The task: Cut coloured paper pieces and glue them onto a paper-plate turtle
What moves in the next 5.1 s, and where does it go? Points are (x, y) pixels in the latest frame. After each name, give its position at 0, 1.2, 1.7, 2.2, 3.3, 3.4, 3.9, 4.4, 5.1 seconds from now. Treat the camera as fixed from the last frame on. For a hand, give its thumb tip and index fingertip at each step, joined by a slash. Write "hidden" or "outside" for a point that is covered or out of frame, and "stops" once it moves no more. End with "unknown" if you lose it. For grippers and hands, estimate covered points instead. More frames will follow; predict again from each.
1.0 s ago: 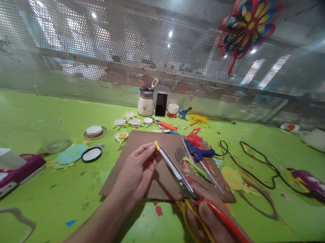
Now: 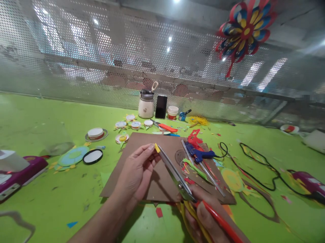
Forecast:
large scissors with red and yellow handles: (188, 194) hidden (188, 191) hidden (187, 194) (187, 194) (190, 195) (193, 196) (199, 196)
small yellow paper piece: (157, 148) (158, 147) (157, 147) (158, 148) (158, 150) (158, 149) (160, 150) (162, 151) (162, 155)
left hand: (156, 146)/(156, 147) (157, 145)/(156, 146) (156, 150)/(156, 145) (159, 149)/(158, 146) (157, 147)/(158, 147) (157, 147)/(158, 147) (161, 150)/(161, 150) (162, 150)/(162, 150) (162, 153)/(161, 157)

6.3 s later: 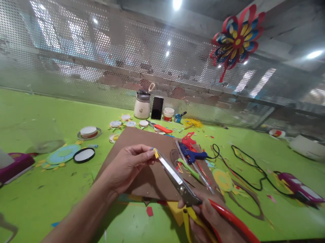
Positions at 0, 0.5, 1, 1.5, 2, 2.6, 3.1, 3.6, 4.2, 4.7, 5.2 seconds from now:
large scissors with red and yellow handles: (189, 196) (188, 197) (191, 198) (192, 186) (193, 177) (184, 175) (189, 179) stops
small yellow paper piece: (156, 153) (156, 154) (156, 156) (158, 159) (159, 158) (162, 163) (167, 166) stops
left hand: (156, 153)/(156, 156) (156, 153)/(155, 156) (155, 155)/(153, 158) (157, 158)/(155, 161) (158, 156)/(156, 159) (164, 160)/(160, 164) (170, 166)/(165, 166) (169, 166)/(165, 166) (170, 166)/(165, 161) (170, 164)/(165, 164) (169, 163)/(167, 166)

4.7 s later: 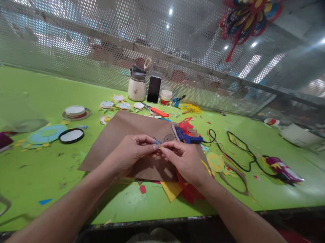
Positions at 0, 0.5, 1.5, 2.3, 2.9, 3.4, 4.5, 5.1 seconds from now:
small yellow paper piece: (160, 147) (160, 146) (162, 149) (162, 151) (162, 147) (168, 156) (110, 186) (100, 168)
left hand: (163, 147)/(158, 147) (162, 145)/(160, 149) (165, 150)/(162, 156) (165, 152)/(167, 158) (165, 151)/(163, 157) (168, 162)/(169, 171) (107, 188)/(112, 194) (99, 171)/(105, 177)
right hand: (161, 150)/(157, 150) (161, 150)/(160, 150) (161, 148)/(163, 153) (162, 149)/(165, 154) (165, 142)/(165, 149) (145, 138)/(146, 140) (107, 123)/(107, 117) (114, 126)/(106, 112)

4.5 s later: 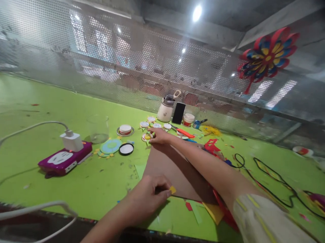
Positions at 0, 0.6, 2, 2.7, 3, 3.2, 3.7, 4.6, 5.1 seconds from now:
small yellow paper piece: (173, 190) (166, 174) (191, 156) (192, 160) (191, 159) (191, 159) (194, 158) (193, 164) (192, 165)
small paper turtle with yellow shell and green head: (148, 137) (155, 136) (195, 160) (196, 164) (194, 164) (194, 164) (196, 162) (196, 168) (195, 170)
blue hot glue gun: (226, 163) (226, 163) (226, 163) (214, 158) (216, 155) (217, 150) (248, 133) (222, 172) (218, 176)
left hand: (172, 191)/(173, 198) (168, 175)/(168, 182) (194, 158)/(195, 161) (193, 162)/(193, 165) (192, 160)/(193, 164) (192, 161)/(193, 164) (195, 159)/(195, 164) (195, 166)/(196, 170) (193, 170)/(196, 172)
right hand: (148, 137)/(147, 133) (159, 141)/(154, 129) (231, 149)/(228, 147) (224, 163)/(213, 156) (226, 161)/(216, 152) (227, 157)/(218, 148) (243, 143)/(246, 134) (227, 177)/(231, 184) (223, 181)/(220, 179)

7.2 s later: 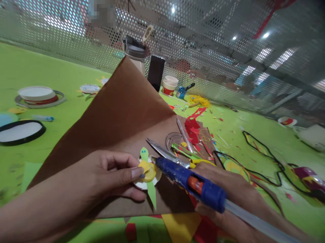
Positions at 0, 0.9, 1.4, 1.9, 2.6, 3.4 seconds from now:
small yellow paper piece: (144, 167) (144, 168) (144, 167) (143, 165) (143, 170) (149, 173)
blue hot glue gun: (192, 182) (193, 181) (199, 178) (195, 147) (213, 170) hidden
left hand: (145, 175)/(147, 180) (148, 175)/(147, 181) (145, 178)/(147, 179) (144, 173)/(147, 178) (152, 177)/(152, 184) (153, 182)/(152, 187)
right hand: (197, 207)/(181, 184) (191, 199)/(178, 184) (199, 198)/(190, 182) (204, 157)/(194, 143) (192, 171)/(183, 170) (161, 176)/(158, 178)

